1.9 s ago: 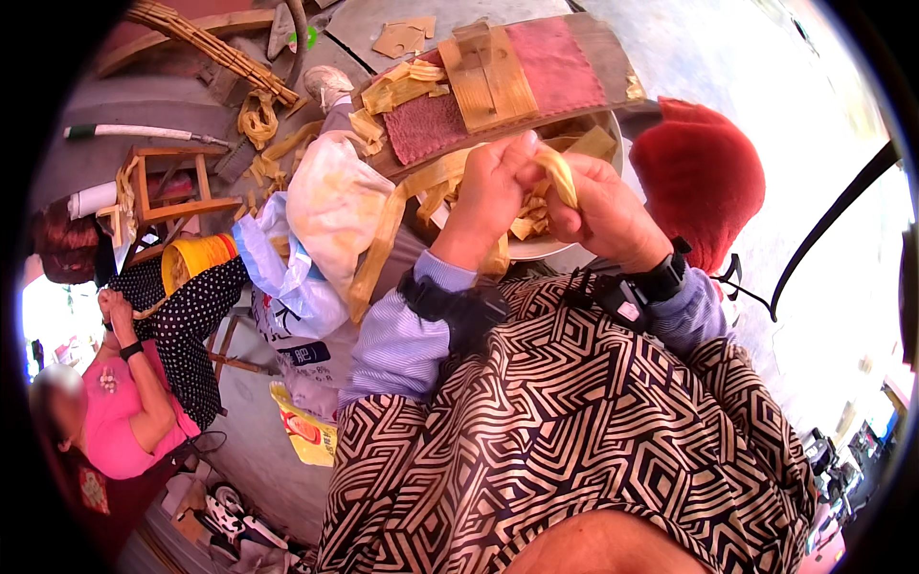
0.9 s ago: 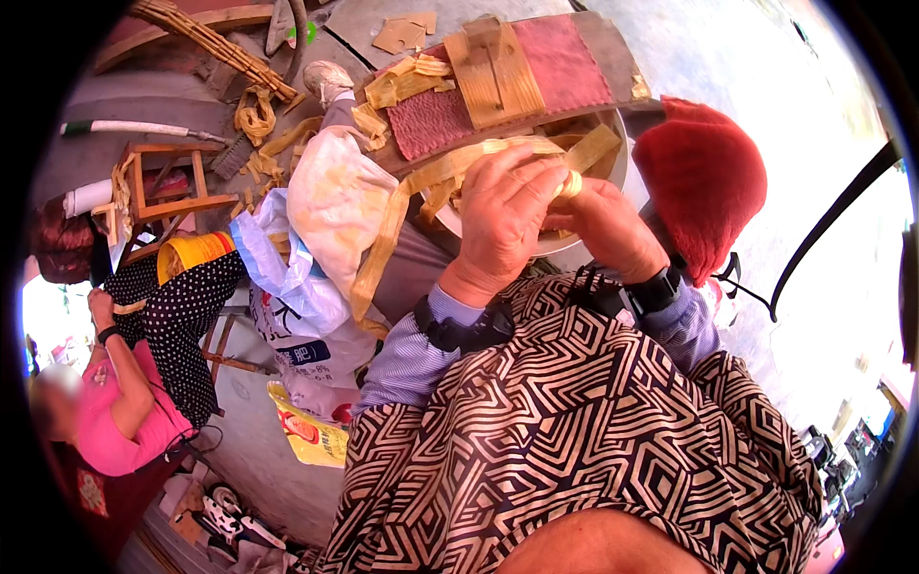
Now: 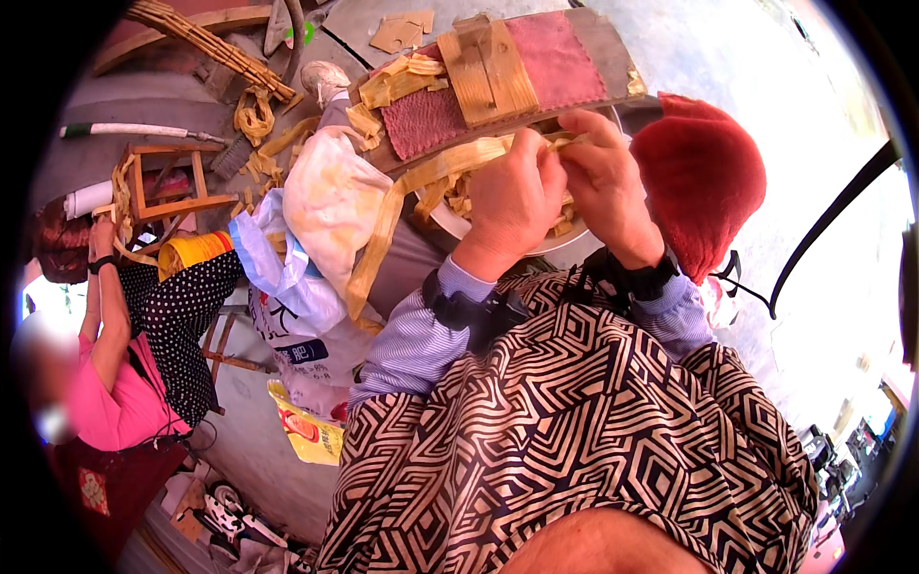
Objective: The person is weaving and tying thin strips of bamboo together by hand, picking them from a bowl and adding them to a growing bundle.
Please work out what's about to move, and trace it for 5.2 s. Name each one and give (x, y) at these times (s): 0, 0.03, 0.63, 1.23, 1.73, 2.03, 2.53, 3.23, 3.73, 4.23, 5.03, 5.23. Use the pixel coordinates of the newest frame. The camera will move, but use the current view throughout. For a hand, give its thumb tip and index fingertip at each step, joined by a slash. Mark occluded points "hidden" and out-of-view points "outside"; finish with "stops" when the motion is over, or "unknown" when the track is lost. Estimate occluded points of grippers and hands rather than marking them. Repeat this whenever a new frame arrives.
long pale yellow strip: (557, 143) (559, 143) (517, 192) (522, 144) (483, 89) (500, 117) (521, 177) (537, 154) (537, 136) (507, 175) (521, 141) (499, 100)
left hand: (561, 152)/(544, 149) (560, 150)/(546, 150) (512, 204)/(511, 196) (501, 154)/(502, 161) (463, 89)/(458, 90) (493, 120)/(492, 132) (503, 108)/(519, 123) (517, 165)/(531, 130) (534, 142)/(525, 135) (506, 190)/(503, 182) (499, 140)/(496, 151) (470, 95)/(475, 95)
right hand: (567, 160)/(566, 153) (567, 160)/(567, 154) (564, 196)/(558, 138) (562, 138)/(561, 152) (534, 84)/(535, 76) (537, 104)/(524, 82) (516, 171)/(506, 185) (530, 144)/(509, 162) (541, 157)/(536, 144) (563, 155)/(557, 122) (551, 132)/(551, 141) (532, 78)/(528, 79)

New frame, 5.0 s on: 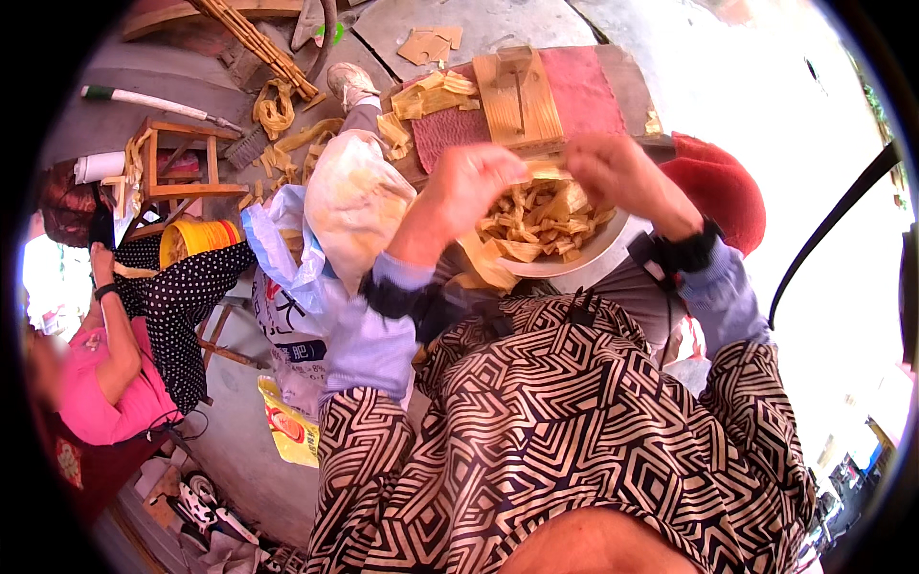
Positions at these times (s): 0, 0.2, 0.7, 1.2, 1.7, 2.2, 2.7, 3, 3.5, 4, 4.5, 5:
long pale yellow strip: (543, 169) (525, 128) (529, 151) (567, 169) (554, 166) (554, 179) (556, 189) (526, 199) (554, 190) (534, 130) (508, 137) (533, 201)
left hand: (523, 166)/(519, 176) (498, 119)/(502, 120) (525, 145)/(526, 145) (534, 143)/(545, 159) (537, 180)/(540, 165) (556, 193)/(556, 164) (542, 202)/(557, 213) (520, 213)/(516, 208) (540, 206)/(534, 209) (511, 135)/(517, 141) (492, 135)/(488, 136) (533, 134)/(542, 150)
right hand: (572, 165)/(570, 173) (558, 111)/(554, 111) (546, 136)/(544, 123) (536, 168)/(521, 182) (550, 165)/(553, 176) (552, 180)/(539, 176) (568, 182)/(570, 171) (570, 190)/(568, 152) (577, 195)/(573, 199) (572, 119)/(563, 121) (562, 135)/(559, 123) (540, 194)/(534, 206)

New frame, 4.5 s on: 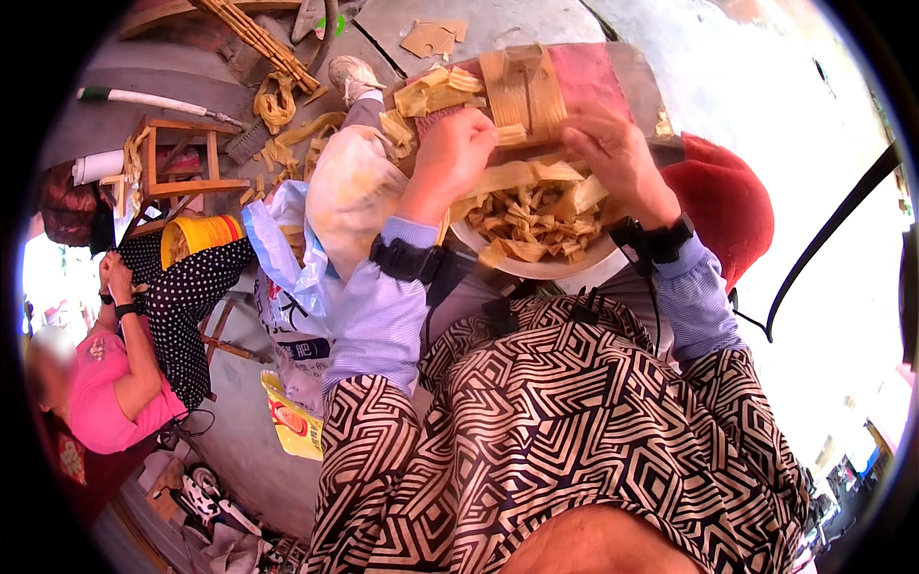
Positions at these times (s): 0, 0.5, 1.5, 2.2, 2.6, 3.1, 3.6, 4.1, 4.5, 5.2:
long pale yellow strip: (510, 135) (536, 203) (564, 184) (545, 204) (538, 137) (505, 123) (529, 199) (560, 158) (569, 185) (548, 197)
left hand: (494, 133)/(490, 134) (536, 134)/(545, 151) (564, 193)/(568, 168) (537, 216)/(529, 214) (519, 142)/(520, 141) (483, 120)/(477, 118) (528, 166)/(531, 179) (565, 185)/(575, 172) (561, 196)/(565, 165) (546, 213)/(542, 220)
right hand: (566, 134)/(562, 122) (544, 197)/(538, 209) (560, 185)/(545, 183) (590, 167)/(584, 143) (573, 134)/(565, 134) (560, 134)/(555, 123) (540, 194)/(536, 209) (562, 155)/(571, 154) (565, 175)/(544, 178) (606, 145)/(604, 131)

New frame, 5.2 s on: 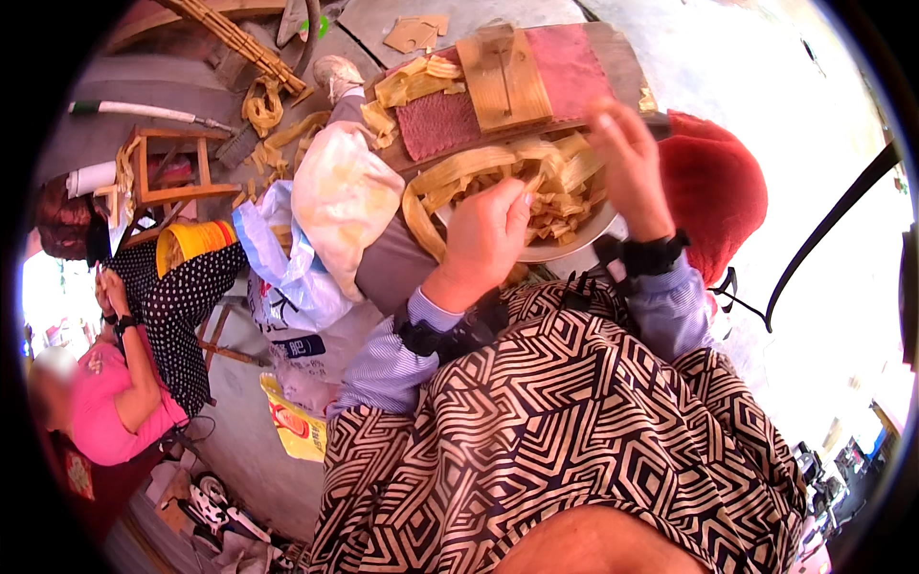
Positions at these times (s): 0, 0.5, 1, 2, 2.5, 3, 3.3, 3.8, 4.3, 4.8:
long pale yellow strip: (534, 181) (529, 156) (488, 107) (546, 137) (557, 163) (545, 146) (539, 178) (517, 118) (484, 108) (544, 162)
left hand: (533, 197)/(529, 205) (508, 165)/(504, 174) (468, 101)/(459, 100) (557, 165)/(569, 154) (541, 174)/(548, 144) (544, 156)/(541, 166) (531, 190)/(528, 196) (491, 122)/(496, 123) (466, 108)/(462, 109) (525, 162)/(540, 167)
right hand: (591, 123)/(589, 110) (563, 146)/(562, 149) (544, 101)/(547, 96) (545, 142)/(550, 142) (551, 156)/(532, 163) (559, 155)/(560, 145) (583, 116)/(578, 99) (550, 109)/(544, 110) (538, 115)/(534, 103) (559, 146)/(569, 156)

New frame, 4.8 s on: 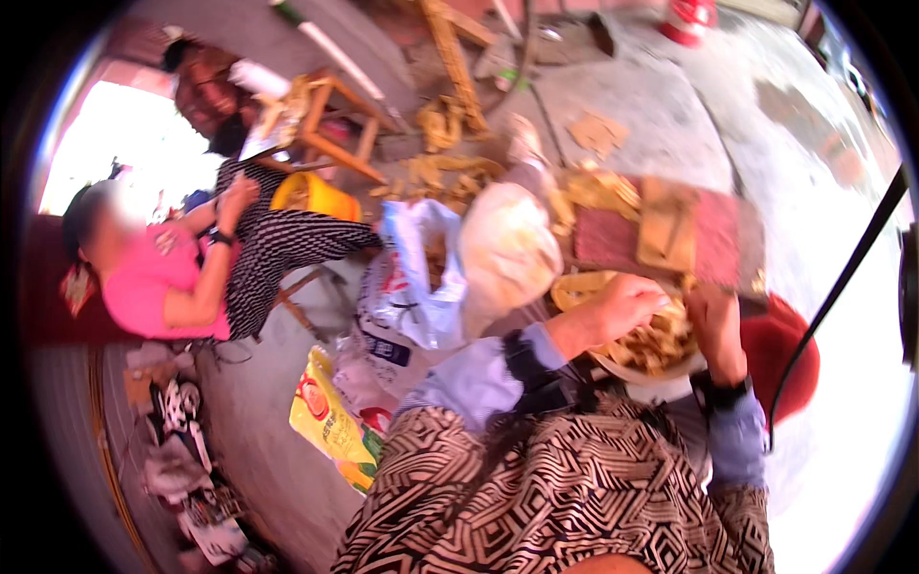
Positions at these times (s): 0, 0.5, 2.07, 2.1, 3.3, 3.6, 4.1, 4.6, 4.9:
long pale yellow strip: (672, 304) (704, 284) (660, 307) (662, 307) (674, 272) (694, 298) (677, 277) (671, 310) (669, 302)
left hand: (662, 300)/(668, 307) (686, 316)/(701, 297) (654, 307)/(645, 305) (652, 304)/(644, 303) (676, 282)/(682, 285) (684, 257)/(688, 273) (664, 289)/(670, 280) (670, 320)/(679, 293) (665, 300)/(660, 291)
right hand: (686, 296)/(689, 306) (695, 287)/(699, 266) (673, 309)/(672, 295) (677, 308)/(673, 297) (686, 252)/(695, 262) (689, 288)/(670, 298) (682, 275)/(683, 276) (669, 309)/(659, 307) (667, 315)/(666, 308)

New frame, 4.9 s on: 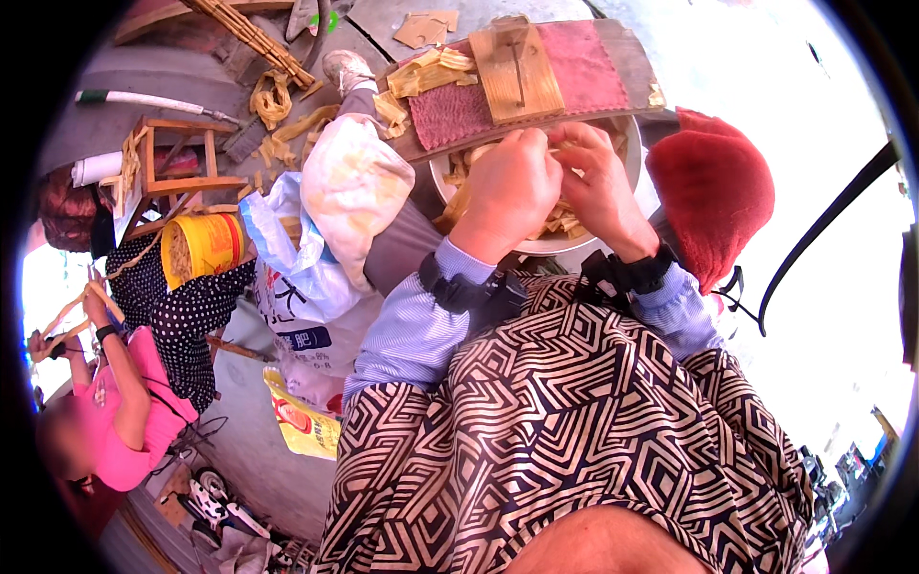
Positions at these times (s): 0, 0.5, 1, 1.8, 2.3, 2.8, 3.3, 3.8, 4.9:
long pale yellow strip: (554, 152) (521, 176) (552, 158) (503, 112) (533, 171) (589, 116) (557, 151) (547, 193) (506, 195)
left hand: (548, 153)/(539, 145) (521, 186)/(520, 180) (527, 168)/(533, 157) (489, 107)/(490, 108) (529, 110)/(543, 116) (579, 152)/(593, 137) (564, 169)/(559, 137) (539, 195)/(545, 206) (492, 171)/(485, 176)
right hand: (558, 168)/(553, 161) (592, 126)/(591, 100) (572, 158)/(561, 154) (549, 107)/(550, 97) (533, 168)/(532, 184) (586, 119)/(579, 103) (553, 156)/(541, 150) (579, 138)/(577, 127) (631, 152)/(626, 144)

